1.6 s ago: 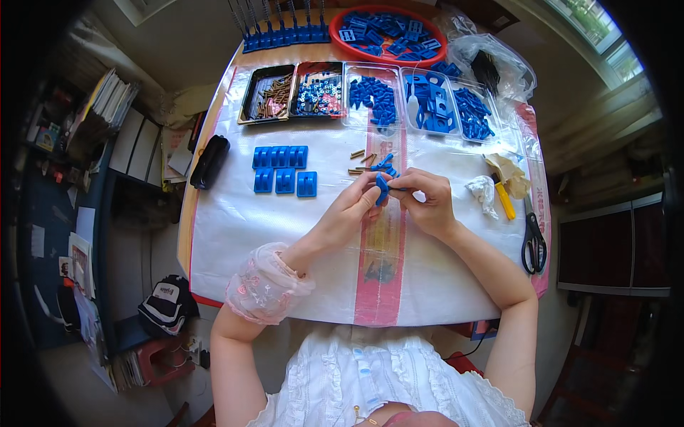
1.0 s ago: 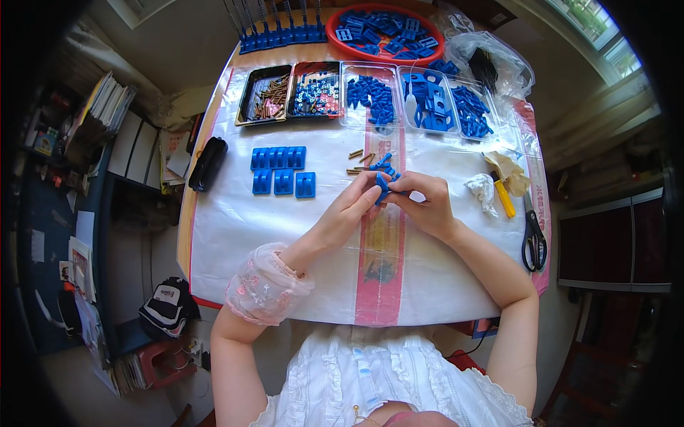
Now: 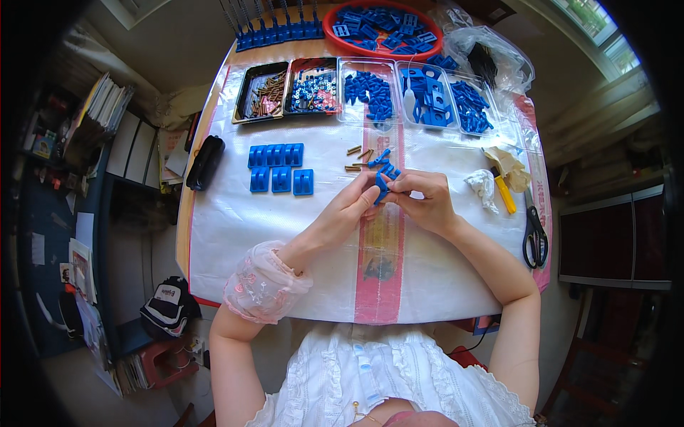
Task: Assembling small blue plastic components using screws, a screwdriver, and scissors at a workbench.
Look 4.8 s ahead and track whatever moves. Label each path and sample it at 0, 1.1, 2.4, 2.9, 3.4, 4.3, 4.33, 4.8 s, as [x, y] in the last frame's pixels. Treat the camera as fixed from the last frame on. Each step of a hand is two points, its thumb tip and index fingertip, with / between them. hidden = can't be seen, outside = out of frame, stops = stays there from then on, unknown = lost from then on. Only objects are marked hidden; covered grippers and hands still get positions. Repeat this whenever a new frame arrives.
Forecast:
blue plastic bracket with pivot stem: [382, 188] [376, 183] [378, 185] [378, 180] [356, 162] [317, 138] [318, 138] [330, 141]
left hand: [377, 187]/[389, 184] [371, 180]/[386, 178] [373, 183]/[387, 177] [371, 178]/[384, 174] [342, 153]/[364, 157] [304, 139]/[323, 140] [305, 140]/[323, 140] [320, 144]/[329, 144]
right hand: [386, 195]/[392, 189] [388, 188]/[385, 178] [392, 186]/[384, 177] [390, 188]/[383, 168] [403, 169]/[399, 149] [364, 171]/[359, 169] [363, 172]/[359, 169] [357, 174]/[357, 169]

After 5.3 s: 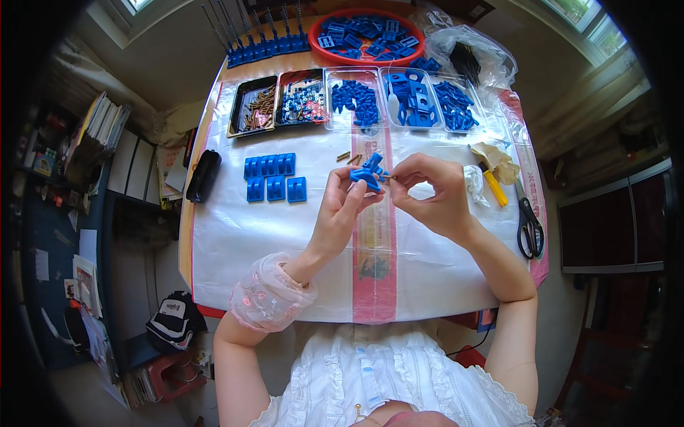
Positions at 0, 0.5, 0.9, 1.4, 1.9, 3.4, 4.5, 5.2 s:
blue plastic bracket with pivot stem: [364, 179] [364, 180] [366, 175] [369, 177] [366, 179] [377, 189] [374, 234] [374, 235]
left hand: [358, 181]/[362, 168] [369, 191]/[362, 175] [364, 185]/[359, 170] [357, 179]/[356, 174] [359, 178]/[366, 168] [372, 187]/[371, 167] [296, 95]/[301, 88] [306, 96]/[310, 92]
right hand: [392, 186]/[394, 177] [382, 192]/[386, 187] [384, 186]/[385, 177] [385, 183]/[384, 177] [384, 187]/[385, 179] [383, 201]/[374, 175] [383, 241]/[377, 222] [384, 246]/[379, 228]

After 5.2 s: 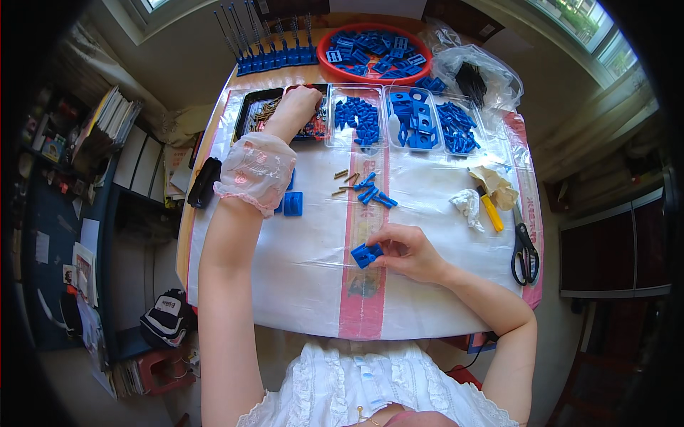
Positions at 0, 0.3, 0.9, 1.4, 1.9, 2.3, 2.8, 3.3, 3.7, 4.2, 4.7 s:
left hand: [309, 110]/[314, 106] [309, 110]/[312, 104] [319, 133]/[318, 128] [344, 213]/[347, 206] [280, 106]/[280, 103] [305, 112]/[310, 106] [307, 115]/[310, 111] [304, 118]/[302, 114] [307, 118]/[308, 113] [311, 113]/[311, 111] [303, 118]/[302, 116]

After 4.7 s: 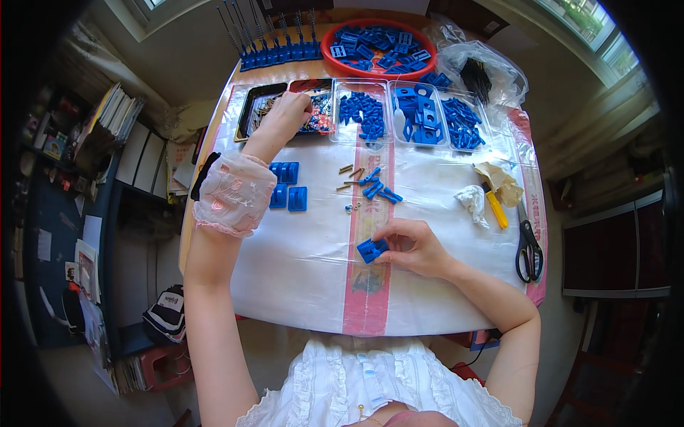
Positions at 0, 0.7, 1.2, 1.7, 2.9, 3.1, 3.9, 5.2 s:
left hand: [308, 112]/[306, 110] [315, 113]/[313, 110] [316, 106]/[313, 109] [342, 150]/[341, 147] [309, 109]/[312, 112] [313, 108]/[316, 111] [306, 120]/[306, 118] [351, 194]/[351, 189]

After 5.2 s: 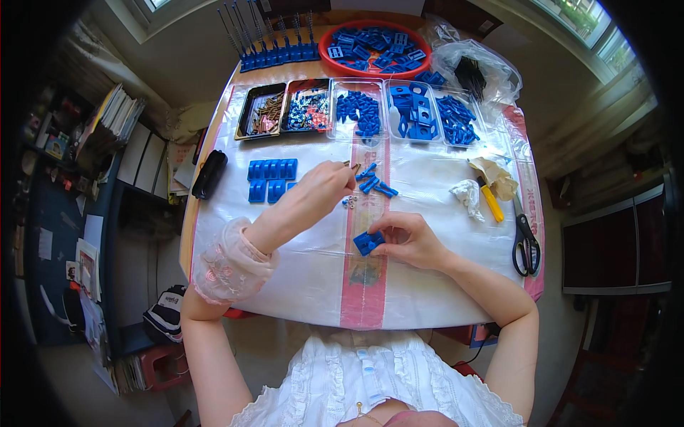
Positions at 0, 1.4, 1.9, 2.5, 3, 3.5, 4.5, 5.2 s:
left hand: [349, 189]/[348, 184] [286, 352]/[281, 354] [286, 352]/[280, 353] [277, 305]/[274, 292] [297, 120]/[296, 115] [293, 114]/[285, 109] [340, 202]/[339, 198] [350, 183]/[349, 179]

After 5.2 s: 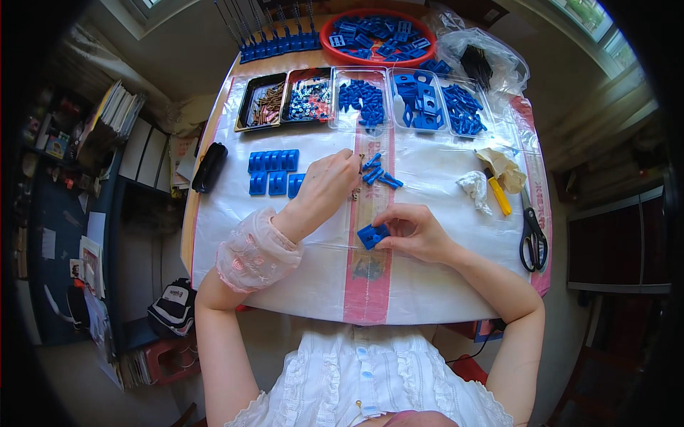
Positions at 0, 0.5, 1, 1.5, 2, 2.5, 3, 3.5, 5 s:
blue plastic bracket with pivot stem: [373, 235] [373, 236] [373, 235] [373, 234] [376, 233] [376, 231] [379, 228] [377, 224] [358, 195]
left hand: [353, 174]/[352, 169] [348, 191]/[346, 188] [348, 189]/[345, 184] [364, 218]/[366, 212] [365, 224]/[370, 218] [368, 232]/[372, 220] [370, 228]/[375, 219] [368, 220]/[374, 214] [346, 192]/[349, 190]
right hand: [380, 248]/[377, 228] [379, 246]/[377, 228] [378, 247]/[377, 227] [378, 247]/[376, 227] [380, 243]/[379, 222] [382, 240]/[381, 220] [384, 236]/[381, 217] [381, 234]/[380, 213] [543, 219]/[547, 220]

